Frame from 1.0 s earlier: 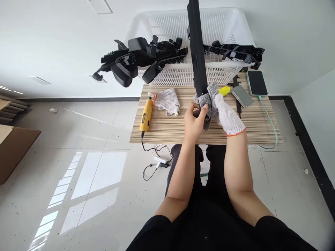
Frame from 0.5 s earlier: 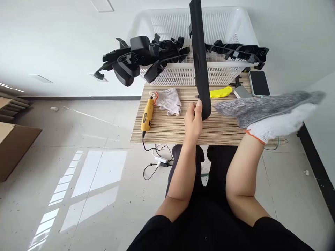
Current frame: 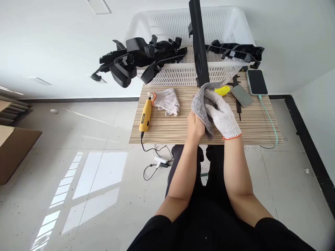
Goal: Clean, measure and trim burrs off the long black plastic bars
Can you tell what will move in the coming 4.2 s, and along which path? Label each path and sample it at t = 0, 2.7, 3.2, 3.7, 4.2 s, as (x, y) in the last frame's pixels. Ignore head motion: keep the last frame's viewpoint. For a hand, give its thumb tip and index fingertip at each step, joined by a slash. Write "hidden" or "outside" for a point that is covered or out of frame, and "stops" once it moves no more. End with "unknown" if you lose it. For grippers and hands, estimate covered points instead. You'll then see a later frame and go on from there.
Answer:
long black plastic bar: (199, 50) (210, 52) (205, 54) (210, 54) (198, 55)
gray cleaning cloth: (203, 105) (214, 105) (213, 106) (214, 106) (210, 115)
left hand: (202, 104)/(206, 105) (210, 106)/(204, 118) (207, 105)/(202, 118) (214, 124)/(214, 115) (210, 119)/(212, 106)
right hand: (204, 105)/(201, 93) (213, 98)/(213, 101) (213, 98)/(210, 101) (213, 99)/(212, 99) (208, 105)/(207, 103)

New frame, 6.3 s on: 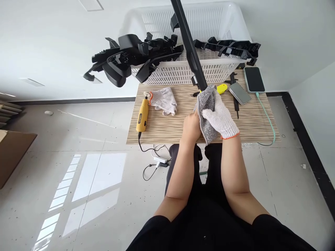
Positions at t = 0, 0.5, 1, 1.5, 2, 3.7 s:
long black plastic bar: (191, 52) (189, 50) (192, 50) (196, 51) (207, 53) (217, 67)
left hand: (202, 119)/(205, 114) (206, 116)/(208, 107) (208, 118)/(209, 111) (213, 124)/(211, 119) (213, 120)/(207, 125) (205, 105)/(209, 113)
right hand: (203, 111)/(208, 90) (200, 117)/(205, 89) (207, 102)/(210, 90) (204, 102)/(204, 103) (210, 98)/(207, 99) (208, 93)/(205, 97)

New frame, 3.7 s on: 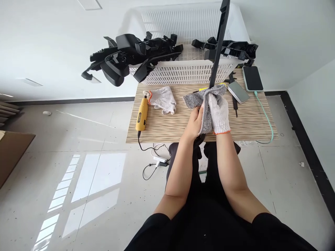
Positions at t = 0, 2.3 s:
long black plastic bar: (216, 66) (204, 74)
gray cleaning cloth: (205, 105) (209, 112)
left hand: (204, 104)/(208, 111) (198, 102)/(205, 105)

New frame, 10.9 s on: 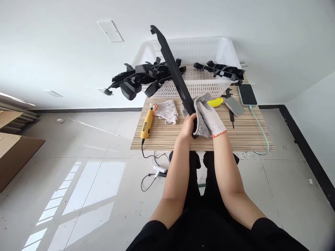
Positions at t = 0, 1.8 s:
long black plastic bar: (177, 77) (192, 85)
left hand: (199, 114)/(200, 114) (205, 129)/(205, 127)

